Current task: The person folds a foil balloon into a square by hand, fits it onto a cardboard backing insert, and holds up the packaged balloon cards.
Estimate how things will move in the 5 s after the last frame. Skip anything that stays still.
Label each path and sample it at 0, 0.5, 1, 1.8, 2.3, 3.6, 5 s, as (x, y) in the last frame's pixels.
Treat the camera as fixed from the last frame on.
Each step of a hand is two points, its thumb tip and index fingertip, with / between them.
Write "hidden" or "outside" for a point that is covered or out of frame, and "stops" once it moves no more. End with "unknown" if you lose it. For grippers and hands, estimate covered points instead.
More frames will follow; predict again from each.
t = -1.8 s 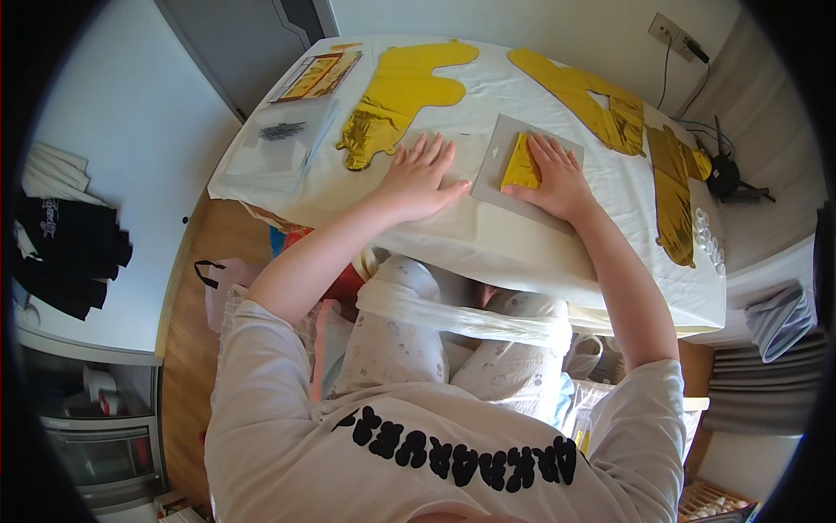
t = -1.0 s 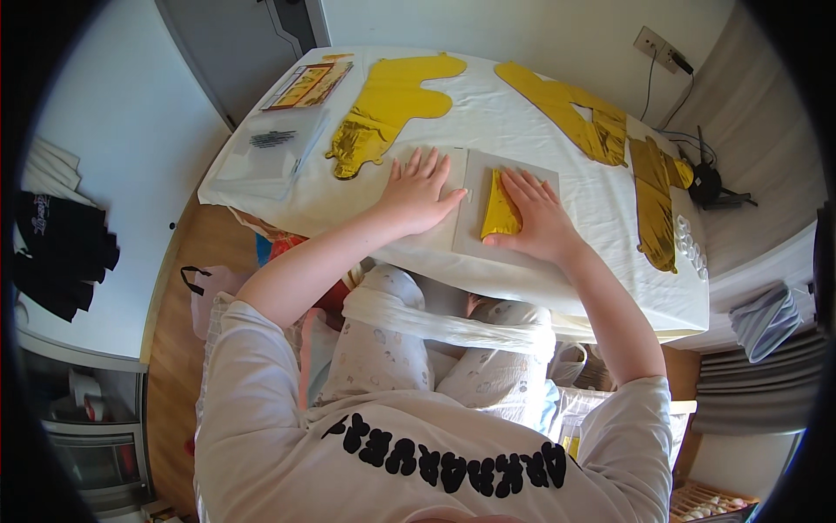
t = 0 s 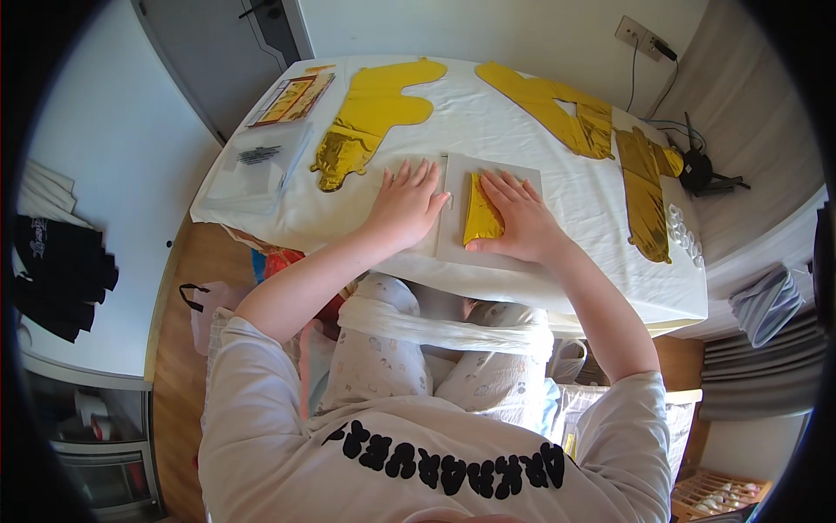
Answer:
folded gold foil balloon on grey backing card: hidden hidden hidden (486, 216) (482, 213) (447, 219) (432, 223)
clear plastic bag with warning text: (409, 201) (411, 205) (412, 205) (409, 207) (408, 204) (433, 218) (426, 223)
left hand: (444, 197)/(431, 164) (450, 202)/(441, 164) (463, 198)/(460, 167) (452, 196)/(452, 160) (444, 205)/(444, 172) (455, 218)/(449, 172) (450, 215)/(453, 179)

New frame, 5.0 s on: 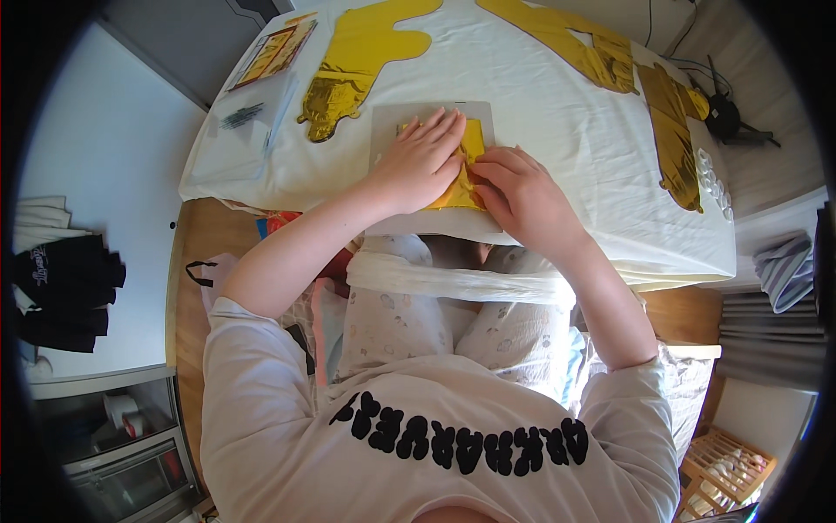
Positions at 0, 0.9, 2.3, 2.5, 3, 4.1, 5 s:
folded gold foil balloon on grey backing card: (438, 165) (440, 165) (482, 188) (482, 188) (484, 185) (480, 206) (476, 216)
clear plastic bag with warning text: (431, 165) (433, 165) (480, 178) (480, 178) (483, 178) (480, 204) (476, 216)
left hand: (458, 155)/(458, 113) (468, 167)/(462, 121) (377, 215)/(377, 210) (393, 256)/(400, 239) (431, 243)/(439, 225) (429, 257)/(435, 247) (439, 284)/(435, 233)
right hand: (484, 188)/(476, 166) (493, 210)/(483, 176) (547, 247)/(569, 216) (561, 254)/(575, 255) (547, 240)/(553, 244) (537, 261)/(530, 257) (513, 290)/(504, 278)

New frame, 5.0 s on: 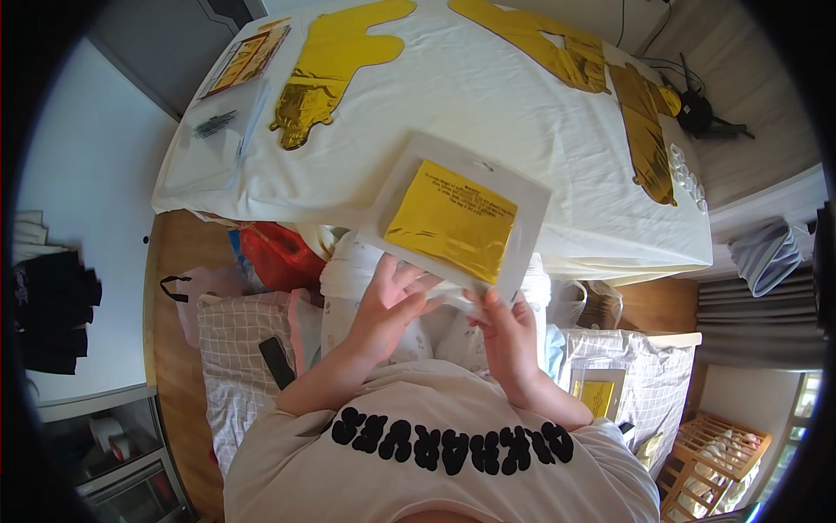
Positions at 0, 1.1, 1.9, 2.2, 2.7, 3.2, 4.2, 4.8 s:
folded gold foil balloon on grey backing card: (452, 220) (432, 295) (433, 294) (433, 297) (437, 292) (461, 241) (502, 157) (499, 154)
clear plastic bag with warning text: (452, 220) (439, 296) (438, 295) (437, 297) (441, 293) (464, 242) (503, 155) (499, 154)
left hand: (418, 288)/(412, 238) (374, 302)/(387, 269) (379, 302)/(388, 273) (377, 300)/(388, 273) (383, 293)/(390, 267) (387, 248)/(397, 215) (499, 101)/(501, 95) (508, 133)/(513, 115)
right hand: (492, 291)/(482, 280) (512, 295)/(512, 293) (512, 288)/(508, 291) (512, 293)/(508, 292) (513, 289)/(509, 289) (545, 228)/(543, 202) (521, 225)/(528, 216) (475, 244)/(505, 183)

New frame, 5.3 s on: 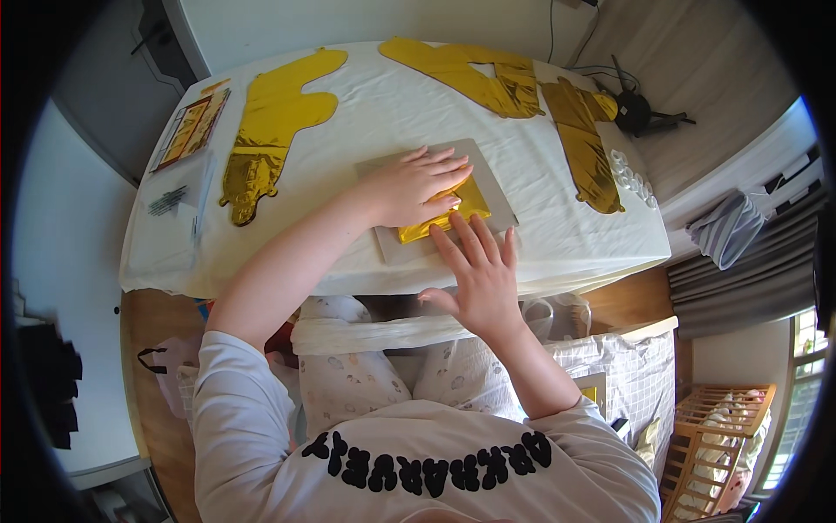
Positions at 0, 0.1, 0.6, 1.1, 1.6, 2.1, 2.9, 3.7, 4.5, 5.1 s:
right hand: (415, 295)/(440, 227) (415, 295)/(441, 227) (413, 287)/(442, 224) (441, 292)/(453, 237) (632, 171)/(635, 170) (626, 160)/(629, 161) (539, 267)/(541, 265) (512, 229)/(520, 224) (510, 217)/(513, 208) (512, 257)/(514, 237)

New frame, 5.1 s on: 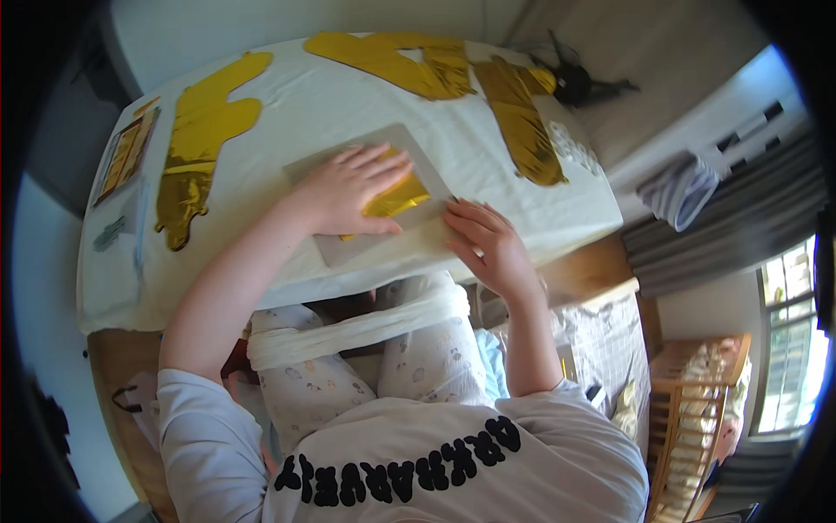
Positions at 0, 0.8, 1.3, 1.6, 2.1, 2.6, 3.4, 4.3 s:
black handheld device: (596, 395) (588, 397) (587, 393) (584, 392) (580, 389) (580, 393) (579, 388) (583, 397)
left hand: (395, 229)/(407, 164) (357, 209)/(388, 160) (333, 190)/(359, 165) (331, 179)/(358, 163) (323, 169)/(352, 157) (347, 328)/(367, 327) (431, 466)/(460, 456) outside
right hand: (452, 240)/(451, 219) (577, 400)/(587, 412) (573, 396)/(586, 407) (571, 392)/(586, 405) (567, 391)/(586, 399) (568, 396)/(586, 403) (573, 392)/(587, 400) (444, 248)/(441, 234)

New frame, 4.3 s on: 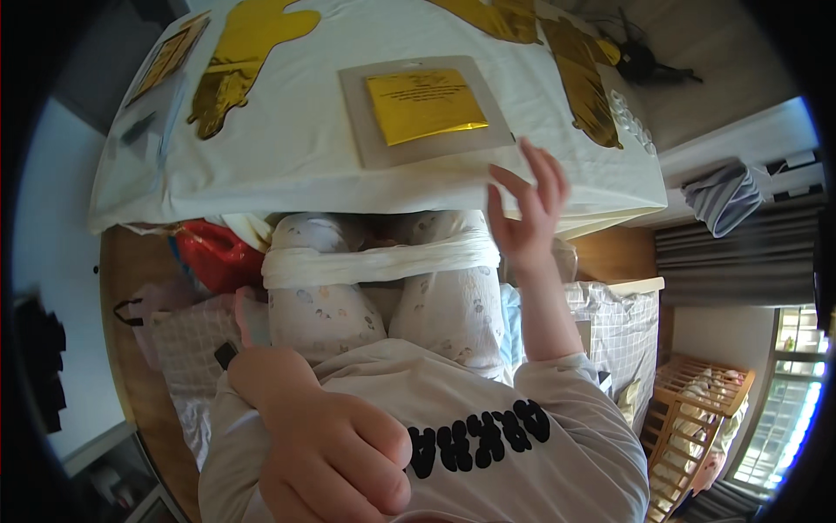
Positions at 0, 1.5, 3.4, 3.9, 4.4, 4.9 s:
folded gold foil balloon on grey backing card: (425, 106) (425, 106) (415, 122) (410, 141) (414, 141) (415, 146)
clear plastic bag with warning text: (425, 110) (421, 117) (412, 127) (407, 143) (413, 142) (413, 148)
left hand: outside (361, 166)/(373, 203) (358, 200)/(357, 154) (342, 204)/(347, 188) (342, 207)/(341, 191) (339, 205)/(334, 187)
right hand: (496, 185)/(497, 167) (386, 209)/(380, 200) (495, 202)/(507, 155) (487, 204)/(488, 201) (486, 206)/(490, 207) (487, 209)/(498, 219)

